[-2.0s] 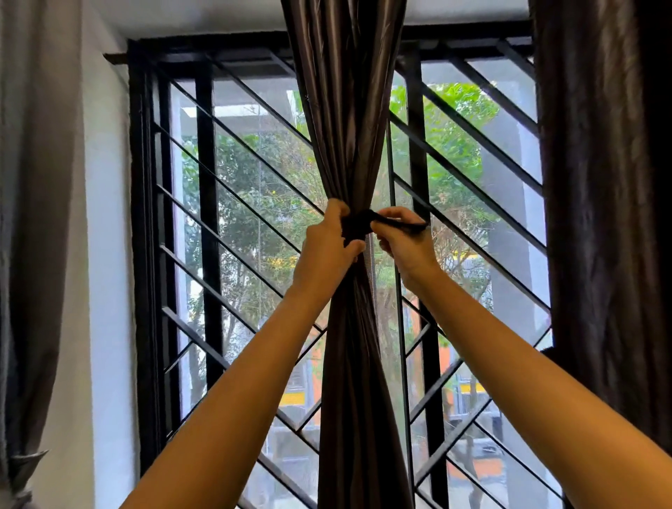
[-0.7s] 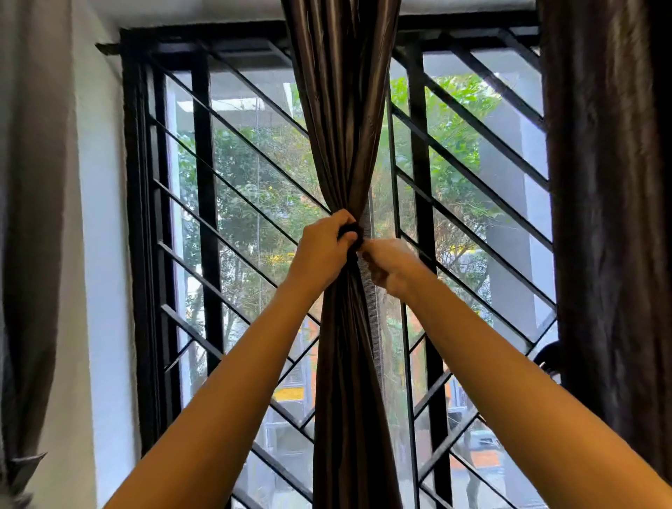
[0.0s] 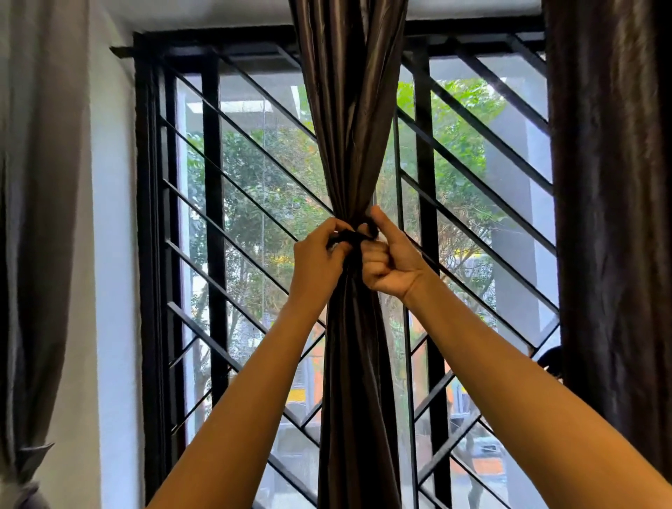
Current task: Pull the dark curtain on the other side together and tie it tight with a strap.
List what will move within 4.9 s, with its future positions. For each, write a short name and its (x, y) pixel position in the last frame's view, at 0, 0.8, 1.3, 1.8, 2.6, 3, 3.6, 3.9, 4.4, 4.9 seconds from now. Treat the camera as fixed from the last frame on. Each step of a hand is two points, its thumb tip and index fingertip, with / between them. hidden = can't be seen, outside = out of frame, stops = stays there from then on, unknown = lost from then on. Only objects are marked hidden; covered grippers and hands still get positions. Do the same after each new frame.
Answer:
dark brown curtain: (353, 273) (363, 271) (351, 205) (349, 215) (538, 181) stops
dark brown curtain: (615, 226) (615, 226) (615, 226) (615, 226) (615, 226) (615, 226) outside outside outside (617, 208)
left hand: (342, 245)/(350, 233) (356, 246)/(340, 219) (352, 245)/(354, 269) (356, 270)/(351, 294) (445, 247)/(431, 248) (541, 272)/(523, 267) outside/(628, 167) (662, 177)/(599, 142) (538, 174)/(528, 166) (495, 183)/(481, 173)
right hand: (366, 216)/(374, 235) (359, 216)/(371, 232) (358, 190)/(358, 187) (365, 192)/(364, 187) (469, 241)/(482, 254) (601, 261)/(618, 272) outside outside (577, 133)/(582, 129) (524, 153)/(536, 151)

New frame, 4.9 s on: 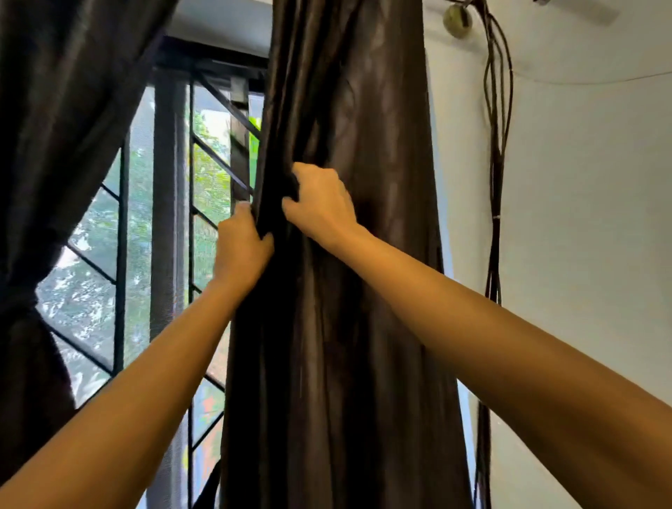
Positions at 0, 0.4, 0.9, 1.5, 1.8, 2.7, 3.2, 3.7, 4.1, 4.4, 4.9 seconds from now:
dark brown curtain: (341, 273) (393, 258) (319, 275) (353, 342) (388, 380) (385, 440) (376, 442) (369, 431) (366, 439) stops
left hand: (266, 231)/(253, 218) (315, 230)/(304, 218) (282, 226)/(265, 213) (326, 316)/(311, 264) (357, 359)/(326, 328) (350, 437)/(351, 464) (350, 465)/(327, 435) (340, 462)/(348, 464) (343, 464)/(339, 430) (339, 461)/(336, 446) (348, 464)/(346, 471)
right hand: (285, 199)/(293, 197) (415, 206)/(436, 195) (303, 201)/(300, 200) (355, 271)/(350, 266) (388, 348)/(379, 319) (383, 470)/(374, 431) (371, 487)/(367, 457) (366, 483)/(362, 456) (357, 485)/(356, 454) (352, 488)/(353, 456) (357, 485)/(349, 465)

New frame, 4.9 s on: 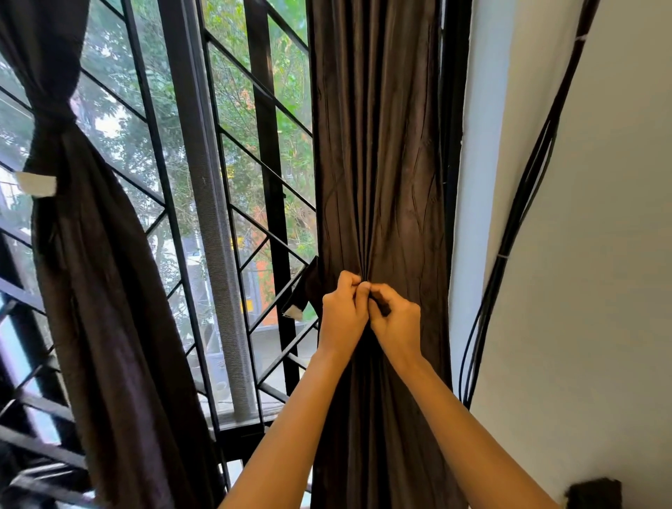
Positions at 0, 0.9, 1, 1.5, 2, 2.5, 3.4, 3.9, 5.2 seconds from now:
dark brown curtain: (376, 252) (383, 243) (386, 243) (388, 242) (385, 242) (388, 245) (385, 249) (391, 251) (377, 251)
left hand: (363, 282)/(360, 287) (331, 276)/(321, 273) (339, 279)/(333, 276) (349, 290)/(349, 289) (356, 293)/(358, 297) (357, 294)/(360, 298) (373, 294)/(374, 298) (376, 295)/(375, 298) (360, 300)/(362, 299)
right hand: (369, 297)/(363, 284) (379, 287)/(382, 285) (381, 289)/(381, 286) (375, 302)/(385, 277) (367, 303)/(368, 286) (370, 311)/(374, 289) (374, 311)/(370, 300) (376, 316)/(376, 311) (424, 303)/(419, 268)

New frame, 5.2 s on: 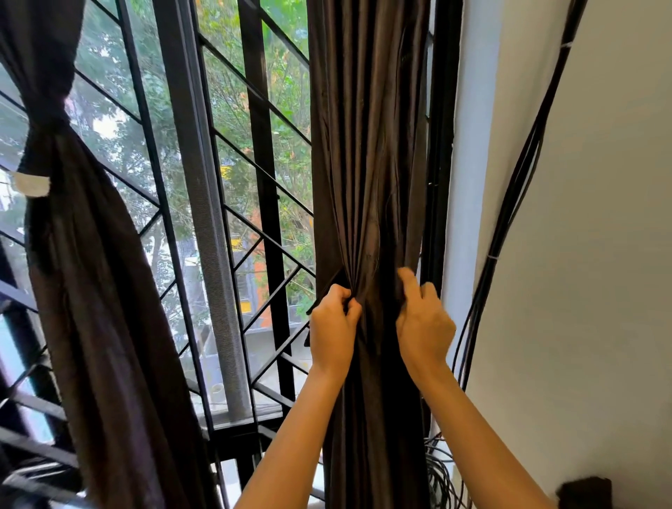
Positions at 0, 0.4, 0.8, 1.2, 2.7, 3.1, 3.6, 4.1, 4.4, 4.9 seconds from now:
dark brown curtain: (368, 252) (366, 258) (359, 257) (358, 249) (349, 244) (349, 245) (352, 244) (360, 243) (360, 242) (352, 236)
dark fabric strap: (330, 285) (330, 285) (330, 285) (330, 285) (373, 287) (366, 277) (366, 274) (368, 272) stops
left hand: (351, 299)/(353, 298) (355, 301)/(356, 300) (359, 302)/(362, 302) (360, 300)/(361, 305) (352, 307)/(360, 278) (356, 290)/(359, 275) (361, 277)/(357, 280) (362, 281)/(354, 264) (364, 280)/(363, 270) (361, 275)/(361, 271)
right hand: (414, 303)/(408, 269) (402, 305)/(396, 269) (369, 303)/(370, 293) (369, 310)/(364, 289) (356, 303)/(362, 289) (363, 288)/(364, 288) (367, 279)/(367, 274) (362, 274)/(367, 273) (367, 273)/(367, 282) (368, 271)/(368, 274)

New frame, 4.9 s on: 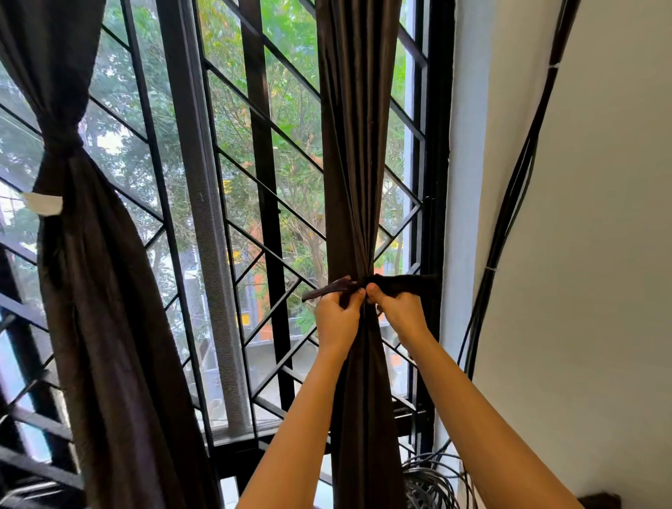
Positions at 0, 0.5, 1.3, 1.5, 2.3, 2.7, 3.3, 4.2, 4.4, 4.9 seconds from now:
dark brown curtain: (352, 250) (359, 249) (364, 251) stops
left hand: (361, 288)/(361, 283) (359, 290)/(353, 280) (362, 290)/(366, 289) (360, 288)/(362, 289) (353, 282)/(359, 284) (370, 284)/(375, 295) (368, 285)/(374, 299) (369, 295)/(353, 287) (374, 313)/(378, 306) (378, 295)/(386, 293)
right hand: (367, 283)/(368, 287) (370, 286)/(369, 287) (368, 287)/(366, 283) (367, 288)/(367, 287) (370, 288)/(367, 281) (370, 289)/(366, 277) (369, 289)/(360, 279) (374, 284)/(380, 273) (376, 282)/(384, 275) (377, 282)/(384, 280)

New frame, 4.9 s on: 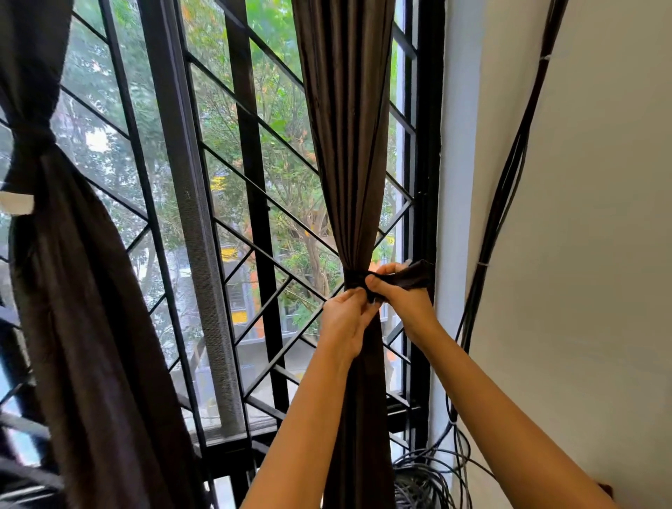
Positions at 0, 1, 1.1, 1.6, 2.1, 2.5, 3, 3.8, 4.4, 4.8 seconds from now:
dark brown curtain: (356, 248) (356, 255) (357, 252) (348, 250) (338, 252) (335, 252) (338, 247) (344, 254) (356, 245) (358, 223)
dark fabric strap: (359, 280) (358, 291) (357, 289) (350, 292) (344, 295) (340, 297) (339, 287) (343, 288) (357, 280) (363, 253)
left hand: (368, 293)/(376, 291) (353, 302)/(356, 299) (354, 295)/(358, 299) (355, 296)/(341, 304) (336, 285)/(329, 298) (334, 279)/(325, 308) (333, 286)/(337, 314) (351, 300)/(341, 301) (366, 300)/(350, 281) (365, 269)/(363, 263)
right hand: (367, 280)/(374, 278) (364, 297)/(371, 293) (362, 304)/(370, 299) (351, 317)/(348, 315) (340, 309)/(355, 317) (342, 294)/(335, 306) (336, 266)/(331, 287) (348, 281)/(356, 298) (366, 242)/(370, 247) (375, 212)/(383, 209)

